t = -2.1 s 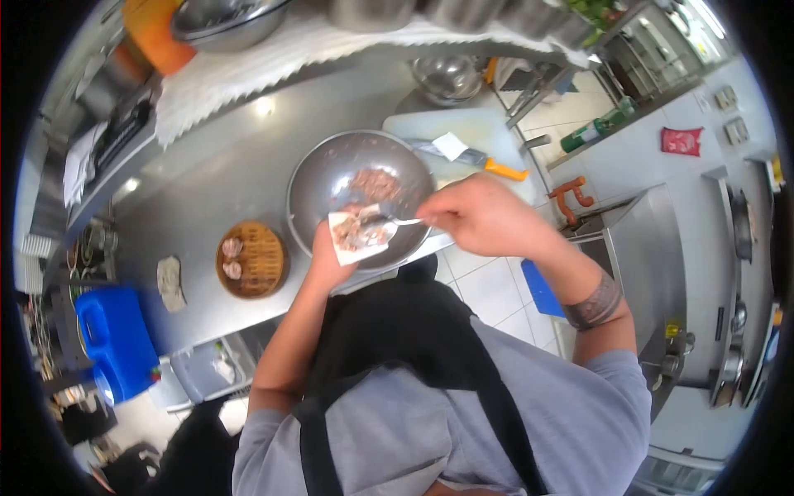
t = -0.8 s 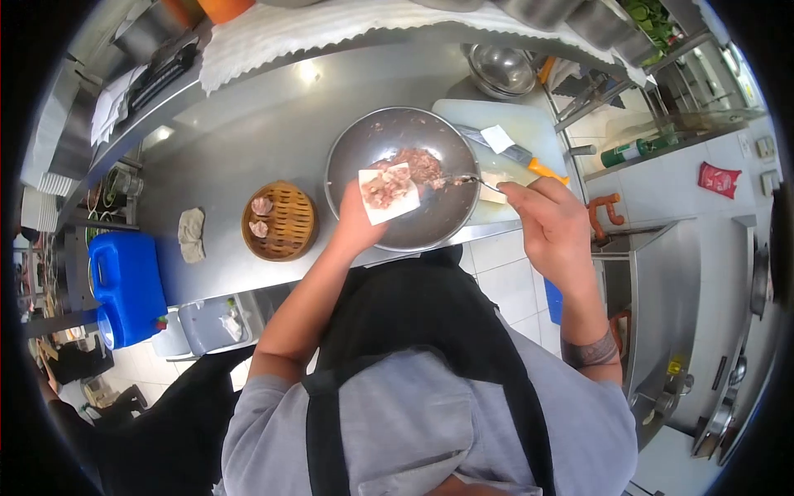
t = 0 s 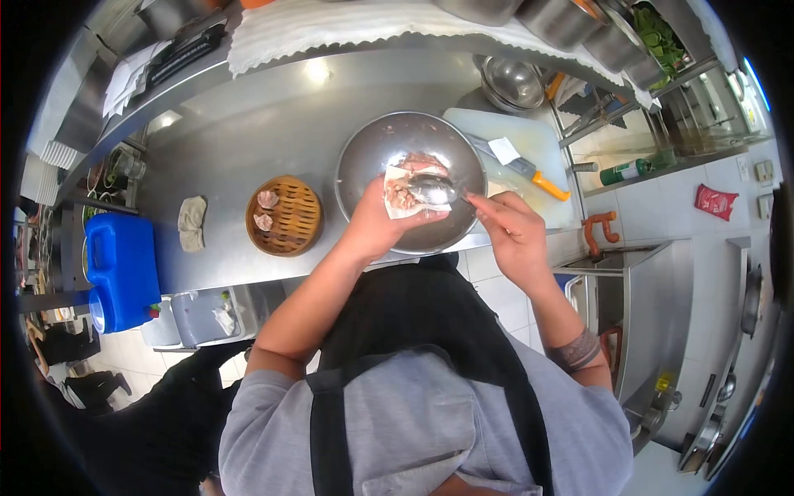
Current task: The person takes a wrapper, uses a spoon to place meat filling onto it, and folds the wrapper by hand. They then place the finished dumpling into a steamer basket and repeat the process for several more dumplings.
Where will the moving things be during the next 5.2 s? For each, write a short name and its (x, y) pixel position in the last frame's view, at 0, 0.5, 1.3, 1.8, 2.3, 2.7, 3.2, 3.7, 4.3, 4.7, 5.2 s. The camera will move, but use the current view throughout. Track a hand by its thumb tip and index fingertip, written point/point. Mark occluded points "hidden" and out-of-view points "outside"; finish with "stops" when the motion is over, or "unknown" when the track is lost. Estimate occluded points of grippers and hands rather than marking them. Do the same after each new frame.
metal spoon: (452, 192) (495, 187) (474, 203) (458, 198) (495, 177) (489, 195) (486, 198) (478, 191) (458, 197) (448, 199) (478, 181)
square dumpling wrapper: (409, 193) (411, 193) (425, 201) (419, 196) (414, 194) (407, 198) (408, 204) (402, 197) (412, 200) (411, 198) (405, 190)
left hand: (445, 219)/(438, 176) (438, 220)/(431, 165) (456, 227)/(442, 171) (455, 220)/(433, 181) (443, 218)/(425, 170) (436, 215)/(407, 169) (439, 212)/(429, 182) (433, 205)/(417, 189) (441, 214)/(424, 177) (449, 209)/(431, 181) (437, 202)/(426, 187)
right hand: (483, 217)/(472, 196) (515, 202)/(508, 189) (534, 212)/(510, 198) (531, 210)/(501, 192) (556, 191)/(535, 179) (534, 211)/(520, 201) (530, 218)/(520, 207) (520, 208)/(513, 199) (523, 210)/(494, 194) (514, 208)/(487, 193) (539, 192)/(520, 180)

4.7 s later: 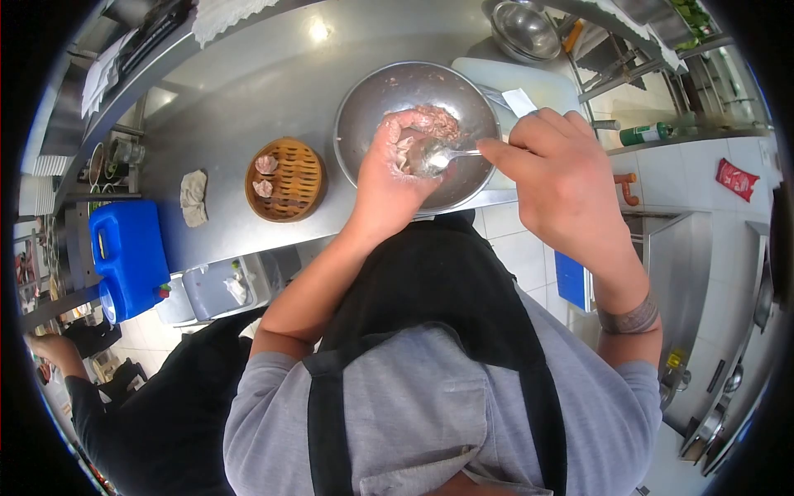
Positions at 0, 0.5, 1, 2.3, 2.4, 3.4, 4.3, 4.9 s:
metal spoon: (452, 154) (488, 132) (455, 154) (470, 161) (469, 162) (461, 156) stops
square dumpling wrapper: (411, 154) (405, 146) (397, 124) (433, 156) (430, 159) (420, 153) (419, 165) (419, 152)
left hand: (455, 165)/(434, 134) (442, 157)/(428, 140) (455, 137)/(426, 126) (474, 200)/(465, 149) (469, 202)/(465, 152) (470, 189)/(457, 157) (478, 187)/(452, 174) (467, 168)/(452, 137)
right hand: (532, 166)/(499, 147) (561, 148)/(538, 132) (486, 164)/(481, 158) (495, 169)/(488, 165) (493, 168)/(486, 164) (485, 161)/(479, 160) (487, 168)/(481, 166) (476, 170)/(471, 166)

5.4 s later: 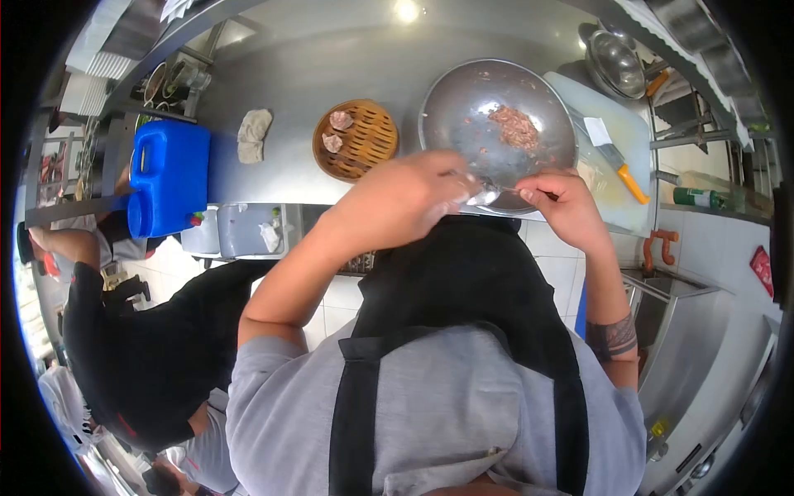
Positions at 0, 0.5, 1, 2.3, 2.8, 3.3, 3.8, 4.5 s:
metal spoon: (499, 190) (511, 202) (582, 233) (642, 264) (638, 162) (559, 108) (536, 143) (482, 166)
square dumpling wrapper: (415, 126) (366, 119) stops
square dumpling wrapper: hidden hidden (602, 178) (603, 187) (583, 173) (491, 134) (440, 139) (425, 126)
left hand: (445, 206)/(470, 192) (370, 118)/(367, 103) (496, 118)/(500, 99) (611, 185)/(610, 180) (571, 147)/(574, 152) (500, 144)/(508, 129) (451, 141)/(451, 128) (434, 130)/(434, 117)
right hand: (524, 191)/(521, 187) (531, 206)/(528, 203) (593, 242)/(586, 239) (632, 277)/(627, 268) (602, 180)/(605, 184) (549, 138)/(542, 144) (548, 165)/(548, 163) (500, 175)/(490, 170)

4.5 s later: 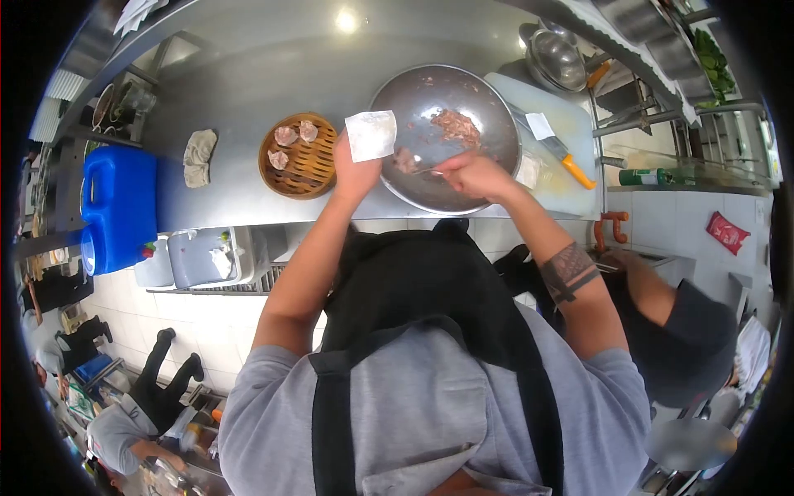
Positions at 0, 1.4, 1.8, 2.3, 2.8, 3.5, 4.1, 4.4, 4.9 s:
metal spoon: (429, 170) (498, 143) (497, 148) (501, 164) (509, 180) (521, 207) (529, 192) (515, 191) (515, 187)
square dumpling wrapper: (371, 135) (443, 153) (441, 154) (453, 168) (457, 191) (459, 189) (464, 184) stops
left hand: (380, 138)/(379, 125) (452, 177)/(459, 156) (469, 172)/(463, 150) (478, 203)/(476, 177) (478, 214)/(489, 196) (476, 214)/(482, 188) (490, 209)/(491, 159) (498, 205)/(491, 157) (501, 205)/(499, 159)
right hand: (447, 177)/(437, 173) (525, 169)/(511, 151) (527, 185)/(515, 157) (534, 201)/(524, 174) (543, 220)/(532, 193) (559, 237)/(549, 214) (573, 233)/(560, 203) (564, 229)/(545, 201) (564, 229)/(549, 200)

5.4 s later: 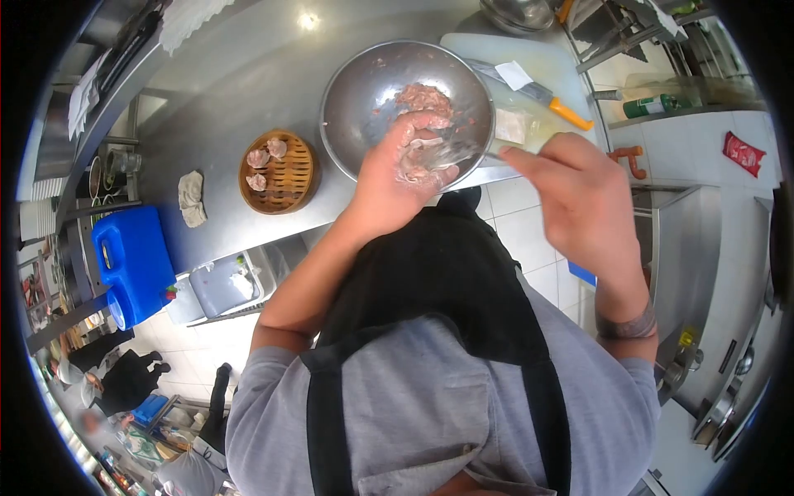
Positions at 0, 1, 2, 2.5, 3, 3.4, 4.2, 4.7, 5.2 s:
square dumpling wrapper: (418, 160) (421, 131) (440, 132) (449, 126) (434, 143) (431, 147) (419, 144) (409, 134) (417, 133)
left hand: (455, 170)/(441, 125) (472, 168)/(468, 121) (489, 162)/(479, 138) (478, 170)/(479, 108) (486, 146)/(441, 91) (480, 171)/(470, 89) (471, 179)/(460, 89) (459, 135)/(410, 80) (474, 179)/(468, 94)
right hand: (552, 179)/(517, 151) (497, 165)/(489, 154) (508, 162)/(499, 153) (515, 164)/(502, 154) (504, 165)/(492, 157) (507, 163)/(492, 155) (490, 161)/(480, 154) (483, 159)/(473, 152) (488, 156)/(477, 149)

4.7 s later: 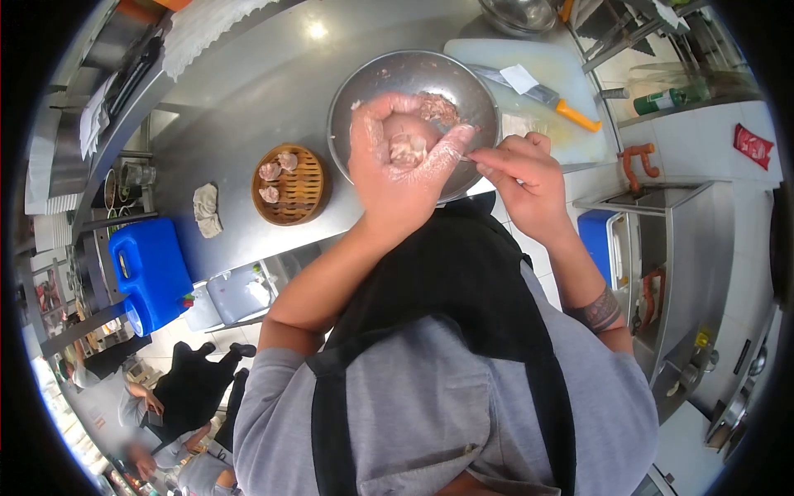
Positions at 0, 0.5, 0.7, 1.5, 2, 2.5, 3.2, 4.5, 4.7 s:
metal spoon: (464, 156) (468, 159) (470, 161) (447, 137) (425, 143) (457, 97) (442, 141) (437, 167) (457, 165)
square dumpling wrapper: (407, 150) (413, 149) (415, 156) (390, 141) (393, 147) (384, 140) (372, 123) (302, 163) (303, 164)
left hand: (457, 148)/(405, 97) (472, 192)/(463, 107) (474, 172)/(448, 106) (435, 153)/(413, 125) (435, 158)/(418, 132) (422, 153)/(410, 134) (419, 114)/(407, 120) (299, 171)/(287, 151) (304, 176)/(288, 153)
right hand: (483, 170)/(473, 163) (489, 167)/(477, 160) (490, 169)/(479, 163) (497, 155)/(479, 136) (495, 168)/(449, 147) (515, 130)/(483, 108) (471, 150)/(460, 139) (465, 170)/(459, 164) (485, 169)/(481, 163)

